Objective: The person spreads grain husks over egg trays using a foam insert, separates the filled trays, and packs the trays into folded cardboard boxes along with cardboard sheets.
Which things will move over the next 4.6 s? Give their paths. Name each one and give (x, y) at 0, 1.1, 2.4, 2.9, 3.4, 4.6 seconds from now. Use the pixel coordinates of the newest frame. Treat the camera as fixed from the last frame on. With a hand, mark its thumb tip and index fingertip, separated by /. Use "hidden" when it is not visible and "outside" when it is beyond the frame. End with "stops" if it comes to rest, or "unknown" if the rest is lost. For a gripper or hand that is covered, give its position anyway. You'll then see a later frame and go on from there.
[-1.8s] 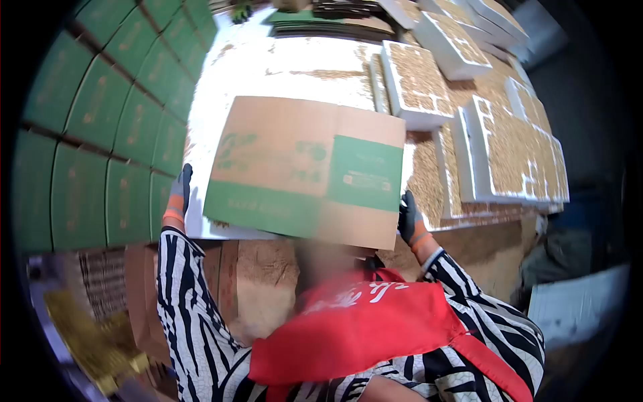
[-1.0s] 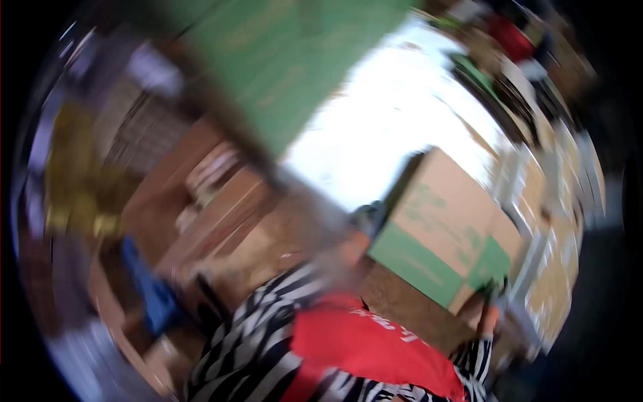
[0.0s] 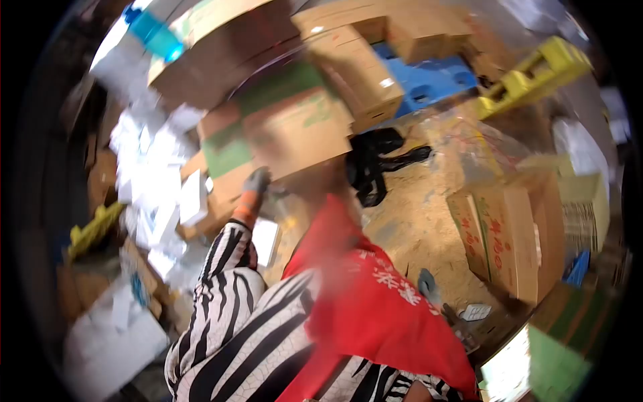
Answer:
small green tray of cards: hidden hidden (441, 327) (441, 327) (437, 322) (468, 336)
left hand: (263, 174)/(268, 170) (271, 226)/(276, 226) (360, 219)/(358, 221) (399, 323)/(399, 320) (422, 309)/(419, 308) (441, 333)/(441, 332)
right hand: (419, 282)/(420, 275) (391, 329)/(396, 323) (329, 352)/(329, 348) (394, 354)/(394, 352) (425, 317)/(430, 321) (426, 401)/(435, 397)

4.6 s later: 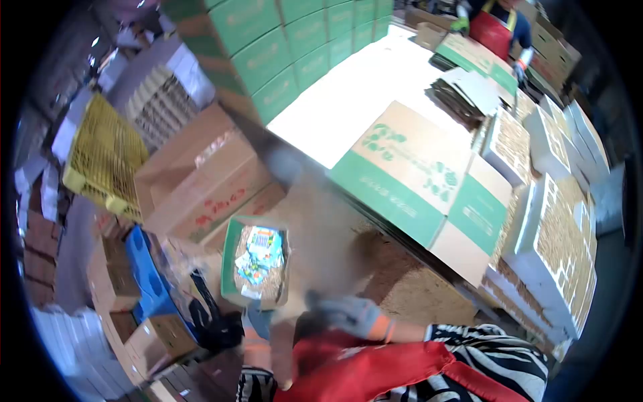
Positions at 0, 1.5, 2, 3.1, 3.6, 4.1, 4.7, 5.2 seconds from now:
green and brown cardboard box: (422, 183) (477, 95) (483, 82) (468, 100) (446, 130) (497, 82) (463, 137) (474, 131)
small green tray of cards: (256, 261) (316, 110) stops
white foam egg tray with husks: (551, 229) (551, 229) (551, 229) (551, 229) (551, 229) (551, 229) (540, 227) (532, 246)
left hand: (262, 301)/(266, 297) (409, 61)/(375, 24) (447, 52)/(439, 64) (456, 79)/(441, 79) (435, 74)/(407, 56) (425, 40)/(423, 47) (397, 74)/(396, 60) (409, 70)/(406, 65)
right hand: (334, 321)/(324, 307) (546, 187)/(543, 177) (520, 102)/(536, 61) (520, 148)/(534, 112) (547, 166)/(529, 154) (511, 199)/(522, 180) (548, 254)/(539, 268) (542, 272)/(541, 281)

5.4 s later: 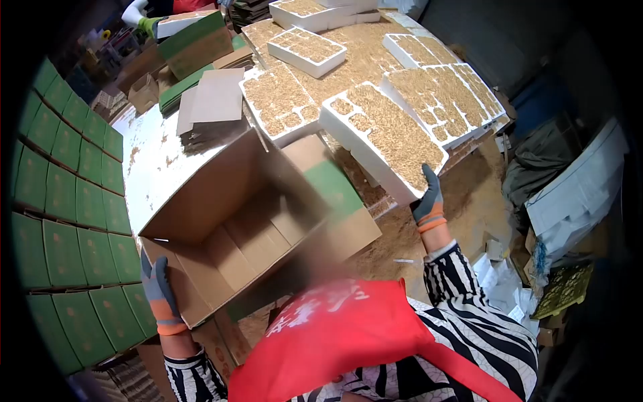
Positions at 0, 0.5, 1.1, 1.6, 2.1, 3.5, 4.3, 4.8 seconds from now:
green and brown cardboard box: (233, 231) (219, 268) (240, 261) (240, 234) (244, 241) (242, 239) (240, 264) (247, 261)
white foam egg tray with husks: (385, 139) (260, 176) (245, 205) (246, 235) (246, 235) (246, 235) hidden hidden
white foam egg tray with husks: (280, 102) (280, 102) (280, 102) (280, 102) (280, 102) (263, 71) (198, 188) (229, 231)
left hand: (160, 260)/(153, 243) (149, 256)/(146, 239) (149, 265)/(151, 245) (152, 267)/(141, 248) (135, 296)/(141, 282) (164, 284)/(156, 269) (147, 283)/(146, 266) (156, 292)/(144, 279)
right hand: (426, 167)/(421, 160) (373, 176)/(352, 152) (293, 156)/(284, 146) (246, 173)/(256, 166) (218, 136)/(211, 107) (290, 71)/(284, 73) (211, 153)/(195, 136) (221, 188)/(192, 176)

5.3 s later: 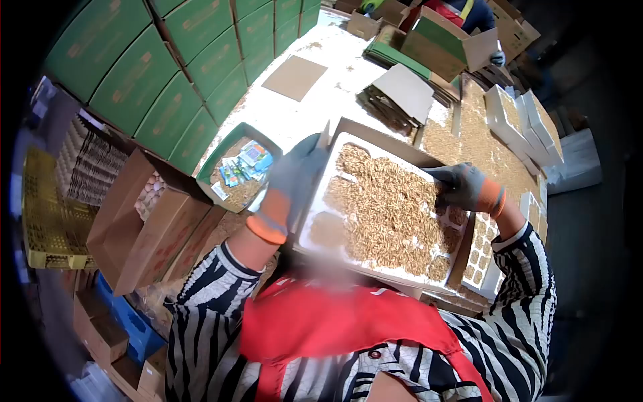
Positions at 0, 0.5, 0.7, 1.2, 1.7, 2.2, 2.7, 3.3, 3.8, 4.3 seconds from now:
green and brown cardboard box: (382, 216) (377, 218) (377, 218) (377, 218) (377, 218) (377, 218) (382, 215) (378, 212) (392, 218) (356, 99)
white foam egg tray with husks: (387, 213) (372, 222) (372, 222) (372, 222) (372, 222) (372, 222) (372, 222) hidden hidden hidden
brown cardboard sheet: (404, 90) (404, 90) (404, 90) (411, 90) (462, 96) (460, 185) (380, 216) (394, 219) (407, 218) hidden
small colorful card: hidden hidden hidden (225, 158) (223, 133) hidden hidden hidden hidden hidden
left hand: (324, 157)/(327, 144) (249, 153)/(235, 140) (252, 161)/(239, 149) (231, 150)/(222, 152) (217, 143)/(214, 145) (332, 169)/(359, 161) (330, 187)/(334, 152) (364, 202)/(352, 178) (321, 192)/(325, 186) (276, 69)/(279, 52)
right hand: (439, 199)/(425, 173) (468, 131)/(461, 121) (426, 127)/(433, 112) (414, 117)/(417, 110) (484, 123)/(478, 120) (494, 240)/(519, 220) (432, 248)/(417, 223) (456, 229)/(457, 214) (450, 244)/(461, 215) (410, 114)/(414, 98)

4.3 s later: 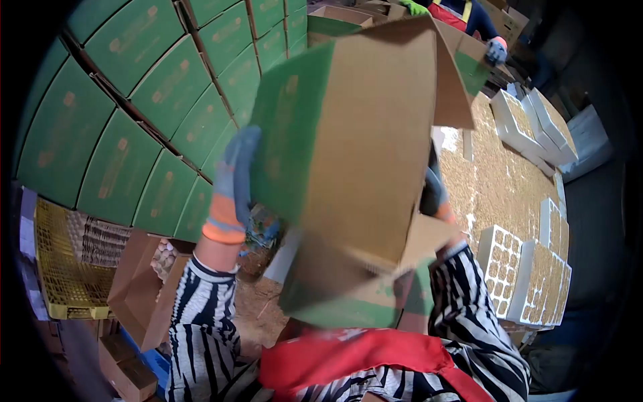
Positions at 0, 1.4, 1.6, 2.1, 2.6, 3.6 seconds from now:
green and brown cardboard box: (357, 161) (303, 139) (305, 133) (305, 133) (305, 133) hidden
green and brown cardboard box: (357, 294) (357, 294) (357, 294) (351, 251) (386, 230) (383, 225)
left hand: (256, 156)/(256, 131) (237, 155)/(245, 155) (230, 159)/(237, 156) (329, 236)/(314, 222) (424, 302)/(439, 264) (432, 228)/(393, 194)
right hand: (419, 169)/(422, 143) (337, 138)/(353, 128) (360, 149)/(372, 149) (449, 269)/(461, 263) (508, 295)/(510, 279) (474, 400)/(483, 399)

